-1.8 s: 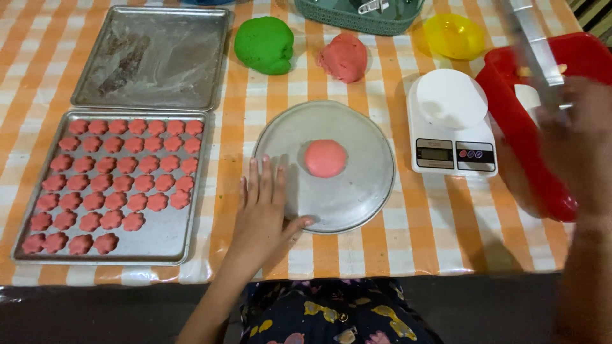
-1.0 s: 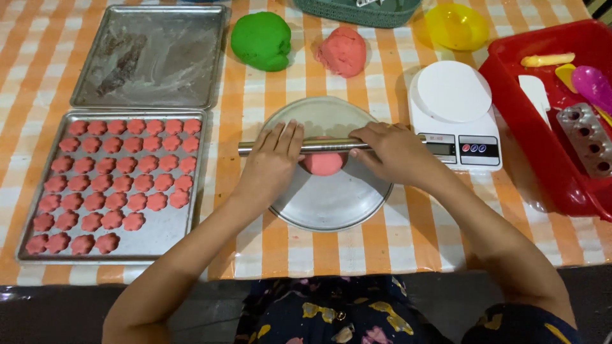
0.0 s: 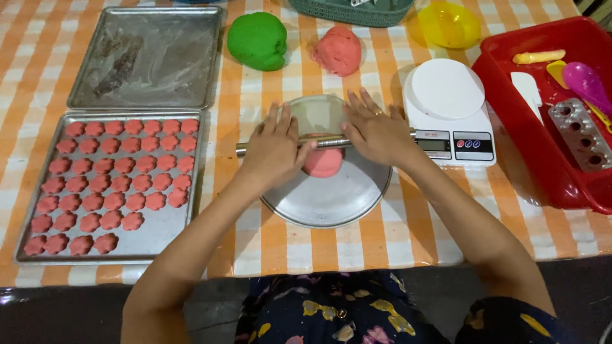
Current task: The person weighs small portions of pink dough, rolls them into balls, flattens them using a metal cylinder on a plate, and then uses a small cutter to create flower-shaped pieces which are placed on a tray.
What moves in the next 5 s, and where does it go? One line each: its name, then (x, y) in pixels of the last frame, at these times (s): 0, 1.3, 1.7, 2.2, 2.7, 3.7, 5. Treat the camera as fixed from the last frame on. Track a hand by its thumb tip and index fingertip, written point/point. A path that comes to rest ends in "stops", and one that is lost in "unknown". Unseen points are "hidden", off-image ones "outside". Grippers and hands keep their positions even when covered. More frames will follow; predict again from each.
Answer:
metal rolling pin: (326, 142) (330, 174) (327, 142) (324, 138) (328, 163) (329, 151) (332, 175)
left hand: (314, 144)/(293, 121) (313, 214)/(302, 173) (314, 136)/(297, 117) (302, 123)/(298, 100) (306, 180)/(293, 145) (306, 151)/(291, 128) (305, 171)/(295, 143)
right hand: (344, 125)/(343, 109) (357, 199)/(356, 165) (329, 116)/(336, 87) (334, 114)/(336, 95) (349, 167)/(348, 139) (341, 112)/(340, 89) (339, 169)/(339, 139)

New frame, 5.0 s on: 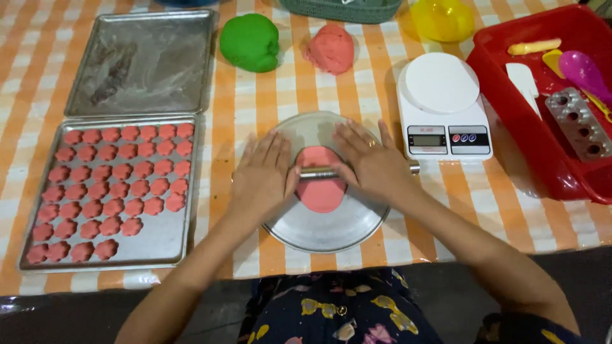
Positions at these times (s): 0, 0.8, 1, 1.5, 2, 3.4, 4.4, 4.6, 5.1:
metal rolling pin: (325, 172) (330, 168) (329, 159) (325, 131) (325, 141) (321, 146) (323, 173) (325, 188) (321, 161)
left hand: (298, 169)/(288, 142) (311, 197)/(292, 156) (312, 180)/(292, 145) (305, 103)/(299, 86) (298, 124)/(296, 110) (296, 124)/(289, 93) (292, 185)/(277, 147) (301, 229)/(280, 185) (300, 150)/(282, 121)
right hand: (332, 166)/(332, 136) (342, 192)/(348, 150) (339, 166)/(346, 127) (336, 98)/(341, 80) (336, 131)/(340, 110) (333, 114)/(332, 81) (345, 203)/(346, 158) (348, 224)/(350, 183) (328, 144)/(336, 102)

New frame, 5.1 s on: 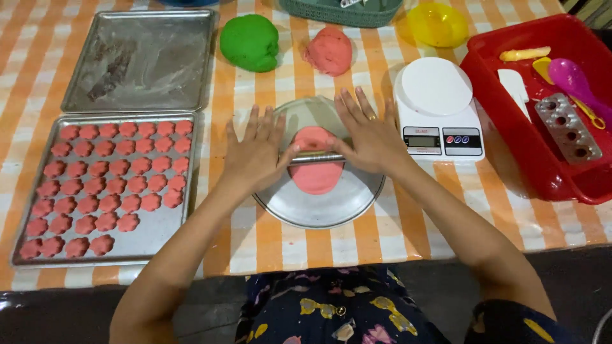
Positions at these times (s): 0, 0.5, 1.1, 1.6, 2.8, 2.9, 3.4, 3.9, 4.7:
metal rolling pin: (319, 157) (317, 117) (317, 127) (321, 148) (327, 172) stops
flattened pink dough piece: (317, 164) (317, 164) (317, 164) (317, 164) (320, 126) (320, 126) (324, 116) (338, 89) (325, 112)
round metal plate: (317, 162) (317, 133) stops
left hand: (299, 145)/(282, 118) (289, 91)/(279, 65) (288, 117)/(283, 106) (285, 159)/(288, 141) (315, 96)/(317, 96) (314, 94)/(317, 97) (323, 81)/(325, 83) (350, 99)/(339, 111) (322, 92)/(319, 78)
right hand: (327, 140)/(335, 100) (328, 82)/(336, 47) (334, 117)/(337, 97) (353, 155)/(347, 134) (362, 166)/(353, 159) stops

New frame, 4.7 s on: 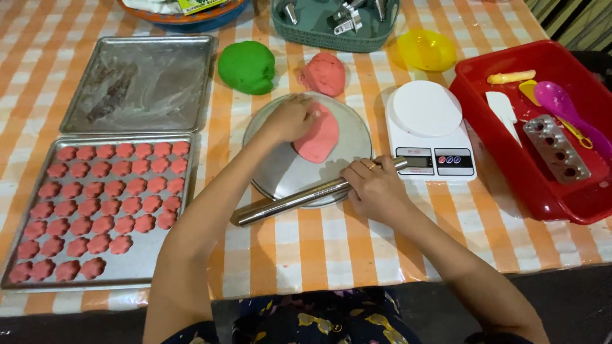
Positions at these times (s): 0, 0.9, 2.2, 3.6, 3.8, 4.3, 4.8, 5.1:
metal rolling pin: (320, 191) (321, 192) (321, 124) (318, 160) (318, 147) (317, 157) (317, 171) (315, 141)
flattened pink dough piece: (318, 135) (324, 132) (309, 145) stops
left hand: (317, 115)/(314, 101) (321, 115)/(322, 108) (304, 118)/(289, 113) (302, 178)/(289, 146) (302, 131)/(291, 106) (301, 146)/(290, 120) (303, 189)/(288, 154) (299, 114)/(286, 86)
right hand: (355, 186)/(347, 178) (355, 188)/(347, 178) (350, 135)/(342, 120) (339, 168)/(339, 138) (333, 121)/(338, 96) (330, 145)/(334, 125) (338, 173)/(334, 137) (329, 107)/(332, 77)

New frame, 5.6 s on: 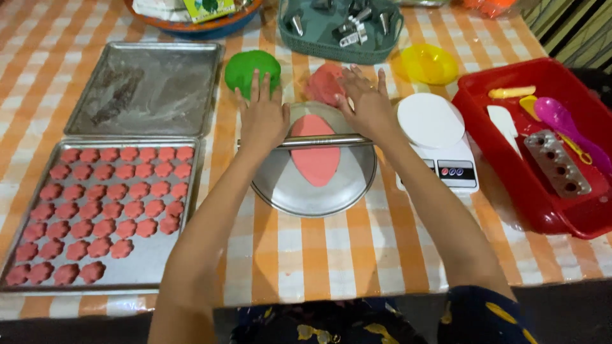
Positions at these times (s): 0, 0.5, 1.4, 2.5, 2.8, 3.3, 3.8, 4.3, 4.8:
metal rolling pin: (318, 141) (319, 176) (527, 130) hidden hidden hidden hidden hidden hidden
metal cookie cutter with black handle: (557, 164) (557, 164) (557, 164) (566, 156) (584, 164) (353, 173) (350, 222) (327, 161) (315, 151)
left hand: (287, 104)/(279, 82) (308, 192)/(290, 150) (314, 244)/(303, 200) (311, 248)/(300, 204) (311, 246)/(301, 203) (321, 237)/(312, 188) (320, 229)/(331, 210) (309, 174)/(288, 133) (293, 214)/(274, 165)
right hand: (338, 96)/(337, 79) (338, 189)/(337, 155) (552, 164)/(561, 165) (554, 170)/(571, 137) (574, 141)/(594, 127) (371, 166)/(369, 123) (420, 164)/(363, 157) (334, 155)/(330, 133) (322, 132)/(317, 126)

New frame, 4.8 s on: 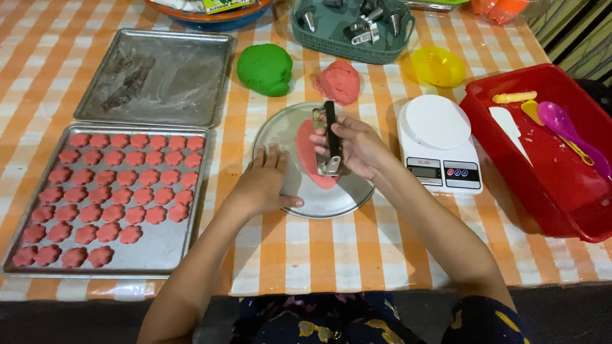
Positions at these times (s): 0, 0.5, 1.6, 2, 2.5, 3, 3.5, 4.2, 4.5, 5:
metal cookie cutter with black handle: (329, 140) (323, 144) (320, 162) (318, 161) (320, 151) stops
pink dough scrap strip: hidden hidden hidden hidden hidden hidden (337, 139) (338, 132) (342, 111) (343, 43)
left hand: (300, 204)/(282, 156) (299, 205)/(282, 157) (318, 67)/(322, 71) (310, 107)/(308, 98) (335, 120)/(341, 114) (332, 112)/(347, 108) (328, 114)/(346, 89) (335, 109)/(346, 90) (333, 108)/(346, 85) (326, 109)/(323, 66)
right hand: (332, 125)/(327, 120) (324, 130)/(319, 125) (306, 104)/(303, 90) (289, 111)/(290, 96) (343, 139)/(343, 102) (337, 170)/(333, 138) (364, 109)/(357, 95) (337, 143)/(336, 134) (341, 110)/(339, 107) (352, 42)/(349, 32)

